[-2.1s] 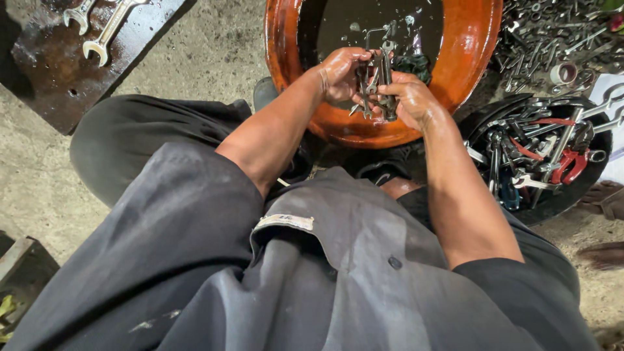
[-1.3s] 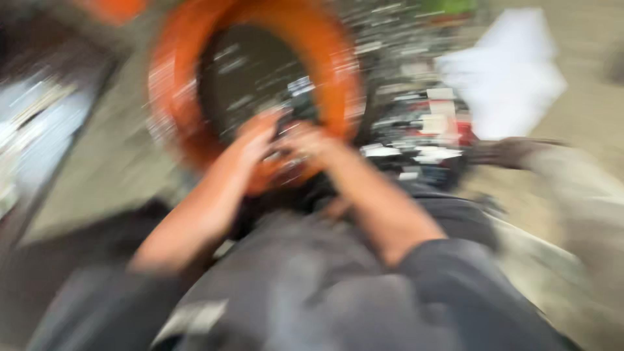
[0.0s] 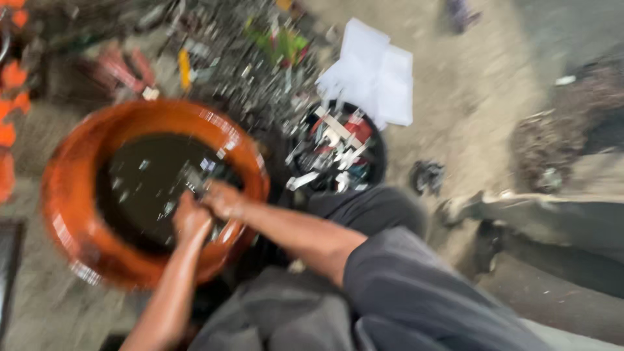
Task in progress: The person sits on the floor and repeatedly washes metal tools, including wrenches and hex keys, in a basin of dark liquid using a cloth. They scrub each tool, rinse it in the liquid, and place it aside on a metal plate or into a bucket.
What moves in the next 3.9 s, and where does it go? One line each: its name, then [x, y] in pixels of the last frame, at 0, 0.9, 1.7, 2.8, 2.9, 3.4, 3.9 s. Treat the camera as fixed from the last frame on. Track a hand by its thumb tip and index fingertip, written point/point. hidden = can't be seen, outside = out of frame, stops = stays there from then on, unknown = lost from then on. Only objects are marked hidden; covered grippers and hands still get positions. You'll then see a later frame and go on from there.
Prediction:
bunch of wrenches and hex keys: [199, 189] [338, 117] hidden hidden hidden hidden hidden
left hand: [200, 190]/[198, 185] [195, 152]/[204, 147] [138, 143]/[133, 140] [160, 184]/[152, 158] [165, 189]/[162, 161] [194, 201]/[182, 173] [194, 192]/[186, 180]
right hand: [201, 191]/[195, 187] [338, 125]/[348, 130] [361, 102]/[359, 96] [196, 159]/[170, 145] [191, 152]/[165, 129] [200, 165]/[188, 128] [198, 180]/[184, 171]

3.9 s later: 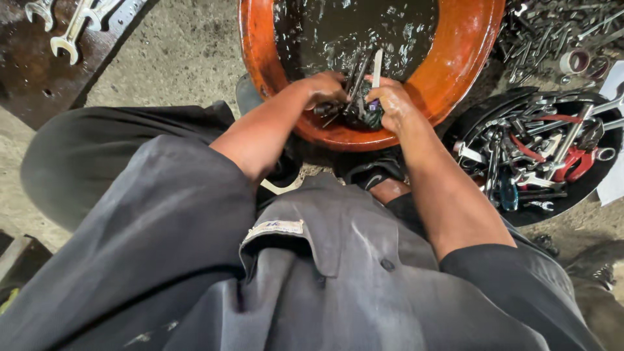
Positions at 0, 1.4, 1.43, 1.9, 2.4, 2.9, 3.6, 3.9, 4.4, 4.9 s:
bunch of thin metal tools: [355, 86] [348, 57] [347, 57] [346, 55] [345, 57] [341, 33] [338, 25] [349, 34] [352, 47] [399, 82]
metal socket tool: hidden [342, 87] [343, 87] [343, 82] [345, 88] [355, 101] [373, 95] [395, 81] [367, 76] [355, 99]
left hand: [349, 100]/[349, 81] [354, 48]/[351, 51] [353, 47]/[352, 50] [351, 50]/[352, 52] [352, 54]/[352, 57] [350, 28]/[350, 32] [345, 20]/[345, 34] [350, 25]/[355, 39] [360, 44]/[360, 56] [380, 102]/[378, 94]
right hand: [367, 98]/[361, 77] [376, 93]/[380, 80] [366, 99]/[368, 86] [348, 105]/[346, 98] [343, 104]/[342, 104] [359, 101]/[348, 106] [384, 96]/[366, 109] [407, 87]/[385, 93] [379, 90]/[368, 79] [389, 89]/[377, 84]

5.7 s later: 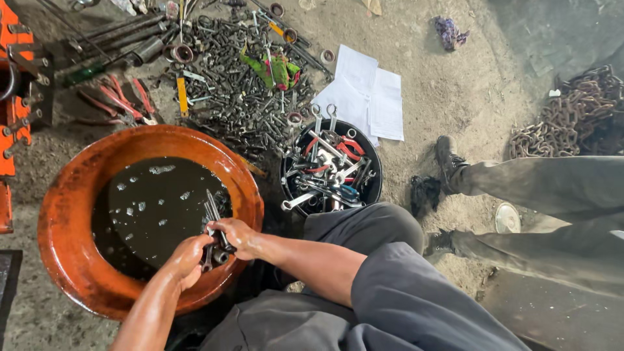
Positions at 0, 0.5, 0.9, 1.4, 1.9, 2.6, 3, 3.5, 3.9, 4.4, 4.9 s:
bunch of thin metal tools: [214, 226] [202, 227] [226, 202] [259, 167] [330, 159] hidden hidden hidden hidden hidden hidden
metal socket tool: [220, 255] [219, 243] [218, 232] [187, 236] [170, 233] [175, 224] [177, 226] [150, 244] [142, 242] [151, 235] [159, 234]
dark green scrubbing cloth: [221, 206] [221, 206] [221, 206] [221, 206] [221, 206] [221, 206] [221, 206] [205, 219] [199, 218] [187, 225] [191, 221]
left hand: [213, 238]/[220, 241] [206, 239]/[206, 238] [219, 223]/[210, 227] [184, 218]/[181, 230] [168, 216]/[164, 227] [173, 226]/[169, 215] [161, 218]/[170, 215] [130, 230]/[144, 232] [147, 237]/[143, 227] [151, 231]/[155, 224] [173, 208]/[177, 205]
right hand: [210, 225]/[207, 232] [210, 209]/[205, 218] [223, 193]/[220, 202] [258, 152]/[257, 166] [338, 158]/[338, 162] [209, 210]/[202, 213] [181, 235]/[176, 235] [192, 221]/[191, 200] [203, 223]/[191, 210] [173, 214]/[166, 212] [183, 222]/[180, 209]

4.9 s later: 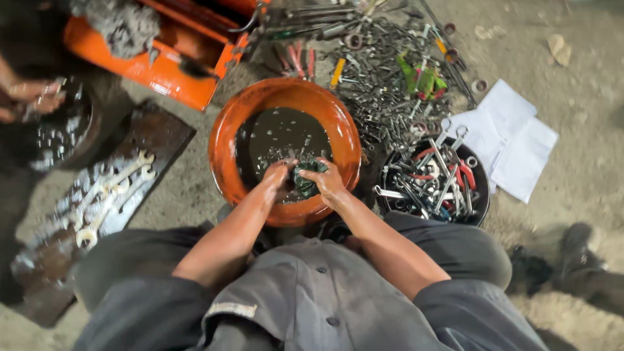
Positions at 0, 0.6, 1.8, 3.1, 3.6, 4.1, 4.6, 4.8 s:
dark green scrubbing cloth: [308, 175] [304, 181] [288, 161] [301, 163] [296, 186] [285, 178] stops
left hand: [297, 161]/[300, 161] [278, 170]/[277, 170] [284, 154]/[295, 155] [287, 150]/[291, 150] [290, 165]/[287, 165] [274, 159]/[274, 162] [276, 168]/[283, 174] [276, 164]/[282, 172]
right hand: [302, 174]/[304, 163] [300, 170]/[296, 163] [287, 160]/[283, 148] [296, 172]/[298, 154] [298, 169]/[294, 172] [284, 186]/[288, 167] [286, 178]/[286, 167] [287, 175]/[285, 167]

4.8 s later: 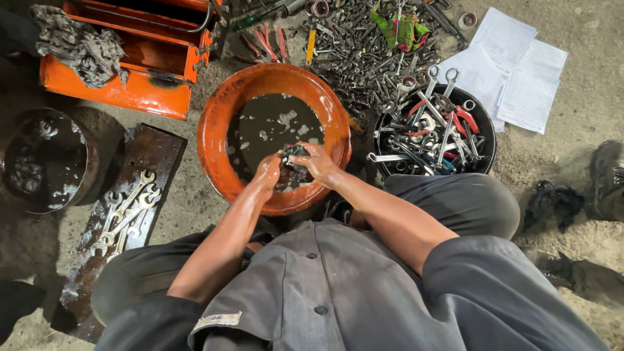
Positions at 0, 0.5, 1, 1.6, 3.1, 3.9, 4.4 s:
metal socket tool: hidden hidden hidden [292, 152] [454, 90] hidden hidden
dark green scrubbing cloth: [294, 156] [317, 147] [296, 154] [310, 159] [314, 141] stops
left hand: [280, 149]/[288, 157] [284, 147]/[283, 149] [283, 146]/[283, 144] [292, 148]/[288, 151] [309, 156]/[303, 154] [313, 83]/[322, 58] [301, 102]/[309, 91]
right hand: [292, 159]/[289, 151] [306, 140]/[307, 139] [296, 147]/[295, 147] [308, 161]/[312, 149] [455, 107]/[460, 104] [507, 21]/[504, 24] [492, 29]/[497, 17]

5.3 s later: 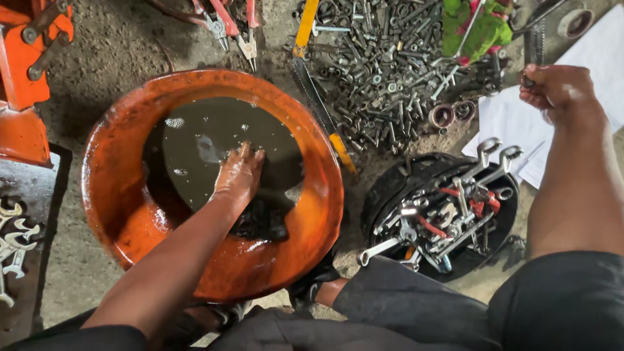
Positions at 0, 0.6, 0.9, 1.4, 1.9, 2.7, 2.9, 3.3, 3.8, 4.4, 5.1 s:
dark green scrubbing cloth: [260, 220] [260, 220] [260, 220] [278, 194] [241, 237] [232, 256] [240, 225] [281, 198] [290, 193] [232, 247] [249, 207]
flat metal bar tool: [533, 51] [495, 119] [237, 141] [231, 202] [242, 198] hidden hidden hidden [226, 203] [224, 227] hidden
left hand: [254, 172]/[260, 152] [301, 168]/[293, 165] [240, 182]/[254, 172] [236, 206]/[237, 192] [249, 207]/[246, 188] [257, 210]/[251, 194] [260, 211]/[254, 196] [264, 245]/[261, 229] [234, 207]/[243, 203] [200, 205]/[228, 206] [217, 211]/[277, 191]
right hand: [532, 68]/[530, 74] [488, 169]/[472, 163] [280, 172]/[275, 168] [289, 191]/[285, 172] [261, 224]/[257, 208] [241, 222]/[242, 213] [244, 191]/[242, 184] [270, 171]/[267, 173] [287, 183]/[300, 170] [241, 223]/[233, 208] [251, 191]/[249, 174]

